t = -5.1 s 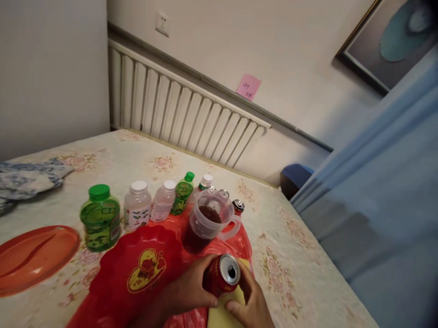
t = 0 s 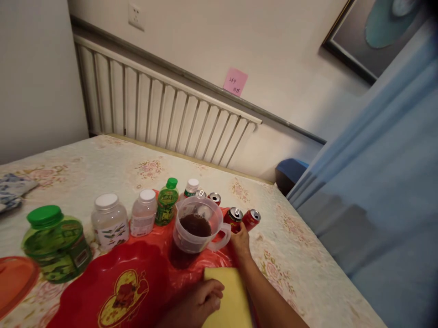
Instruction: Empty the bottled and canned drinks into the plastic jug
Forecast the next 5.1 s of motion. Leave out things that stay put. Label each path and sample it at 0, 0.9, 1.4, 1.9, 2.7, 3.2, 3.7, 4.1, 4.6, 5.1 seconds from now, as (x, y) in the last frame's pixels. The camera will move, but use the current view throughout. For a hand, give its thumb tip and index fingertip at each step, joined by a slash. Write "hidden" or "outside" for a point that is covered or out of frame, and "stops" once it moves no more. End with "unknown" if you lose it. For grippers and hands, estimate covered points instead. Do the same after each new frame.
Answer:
red cola can with black band: (233, 220) (268, 285) (267, 288) (266, 286) (262, 302) outside outside outside outside outside
left hand: (220, 301)/(225, 292) (216, 289)/(213, 302) (219, 291)/(214, 304) (218, 289)/(213, 303) outside/(247, 303) outside/(265, 314) outside/(265, 324) outside/(265, 327) outside/(259, 327) outside/(241, 318)
right hand: (227, 228)/(233, 222) (272, 303)/(274, 292) (272, 305)/(274, 296) (273, 304)/(274, 295) outside/(273, 298) outside/(266, 317) outside/(260, 319) outside/(257, 317) outside/(254, 327) outside/(244, 322)

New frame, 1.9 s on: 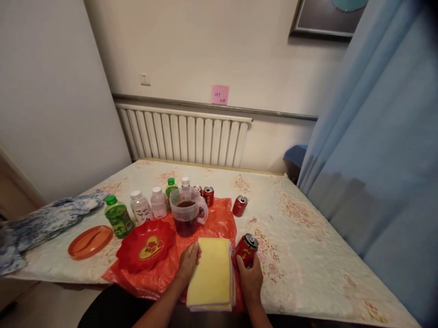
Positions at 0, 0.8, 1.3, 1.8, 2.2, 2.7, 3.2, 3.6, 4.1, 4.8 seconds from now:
red cola can with black band: (246, 250) (234, 256) (216, 265) (212, 266) (212, 267) (209, 269) (198, 264) (180, 250) (161, 229) (154, 216)
left hand: (199, 243)/(200, 254) (216, 273)/(215, 250) (219, 287)/(217, 249) (211, 288)/(213, 252) (213, 291)/(214, 254) (210, 296)/(212, 256) (195, 285)/(202, 250) (178, 266)/(181, 238) (163, 238)/(160, 220) (155, 223)/(154, 207)
right hand: (240, 255)/(247, 253) (229, 268)/(237, 250) (212, 282)/(220, 253) (209, 284)/(217, 254) (210, 286)/(217, 255) (204, 293)/(212, 257) (205, 286)/(209, 257) (202, 277)/(205, 260) (202, 265)/(206, 258) (207, 217)/(211, 217)

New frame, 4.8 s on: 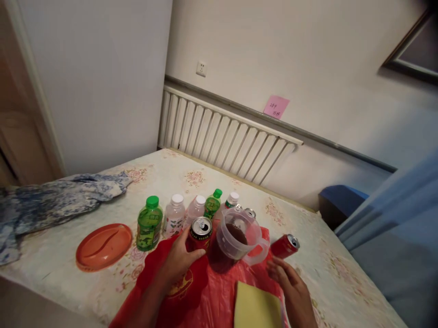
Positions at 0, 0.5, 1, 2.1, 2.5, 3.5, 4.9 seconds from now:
clear plastic jug: (233, 241) (232, 241) (235, 239) (247, 251) stops
right hand: (276, 264)/(271, 259) (264, 239)/(260, 255) (265, 233)/(270, 250) (267, 226)/(279, 246) (261, 223)/(277, 239) (256, 221)/(274, 234) (256, 222)/(275, 231)

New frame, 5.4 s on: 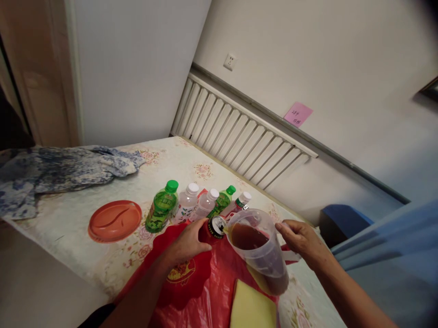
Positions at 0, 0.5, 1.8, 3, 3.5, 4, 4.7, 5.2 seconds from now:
red cola can with black band: (213, 231) (213, 232) (212, 232) (212, 230) (213, 231) (213, 239) (254, 307) outside
clear plastic jug: (259, 249) (259, 249) (258, 249) (247, 244) (244, 245) (245, 246) stops
left hand: (208, 246)/(214, 219) (207, 247)/(214, 220) (207, 247)/(214, 221) (207, 244)/(213, 219) (208, 245)/(213, 220) (207, 255)/(214, 225) outside/(249, 279) outside
right hand: (274, 224)/(292, 237) (273, 224)/(291, 237) (272, 225)/(290, 238) (280, 238)/(287, 255) (275, 246)/(278, 261) (275, 248)/(276, 262) (295, 260)/(287, 251) outside/(301, 325)

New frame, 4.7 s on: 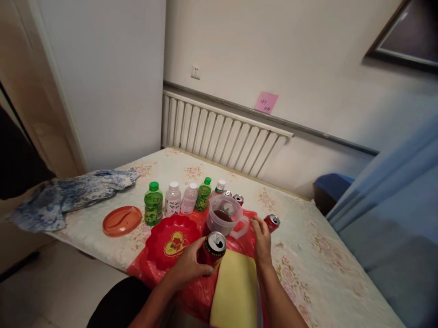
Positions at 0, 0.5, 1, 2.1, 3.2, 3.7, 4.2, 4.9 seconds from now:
red cola can with black band: (212, 251) (261, 279) (294, 277) (292, 246) stops
left hand: (210, 269)/(216, 238) (253, 301)/(261, 266) (253, 271)/(251, 263) (242, 271)/(241, 269) (240, 272)/(240, 269) (240, 272)/(241, 270) (241, 270)/(242, 270) (244, 269)/(243, 272)
right hand: (254, 221)/(252, 217) (257, 295)/(255, 261) (288, 283)/(287, 263) (294, 247)/(301, 239) (269, 219)/(270, 211) (268, 220)/(268, 209) (274, 219)/(278, 207) (289, 249)/(286, 230)

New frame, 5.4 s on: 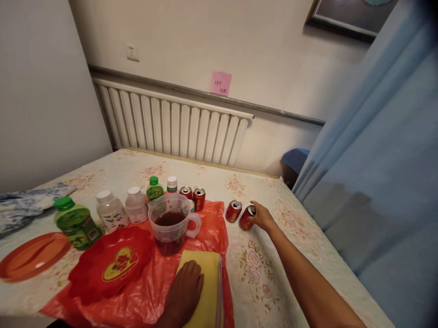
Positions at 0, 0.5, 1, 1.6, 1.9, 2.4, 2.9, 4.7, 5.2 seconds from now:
pale silver-topped drink can: (190, 207) (190, 207) (190, 207) (190, 207) (190, 207) (190, 207) (190, 207) (198, 216) (218, 244)
left hand: (201, 274)/(201, 276) (200, 274)/(201, 275) (201, 274)/(201, 274) (200, 274)/(201, 274) (200, 275)/(201, 273) (200, 274)/(201, 273) (199, 274)/(201, 275) (194, 278)/(199, 275) (197, 276)/(199, 265)
right hand: (250, 218)/(249, 201) (246, 214)/(247, 200) (246, 216)/(248, 199) (244, 224)/(247, 216) (244, 224)/(247, 217) (246, 227)/(249, 216) (244, 232)/(242, 229) (198, 216)/(202, 204) (219, 250)/(222, 227)

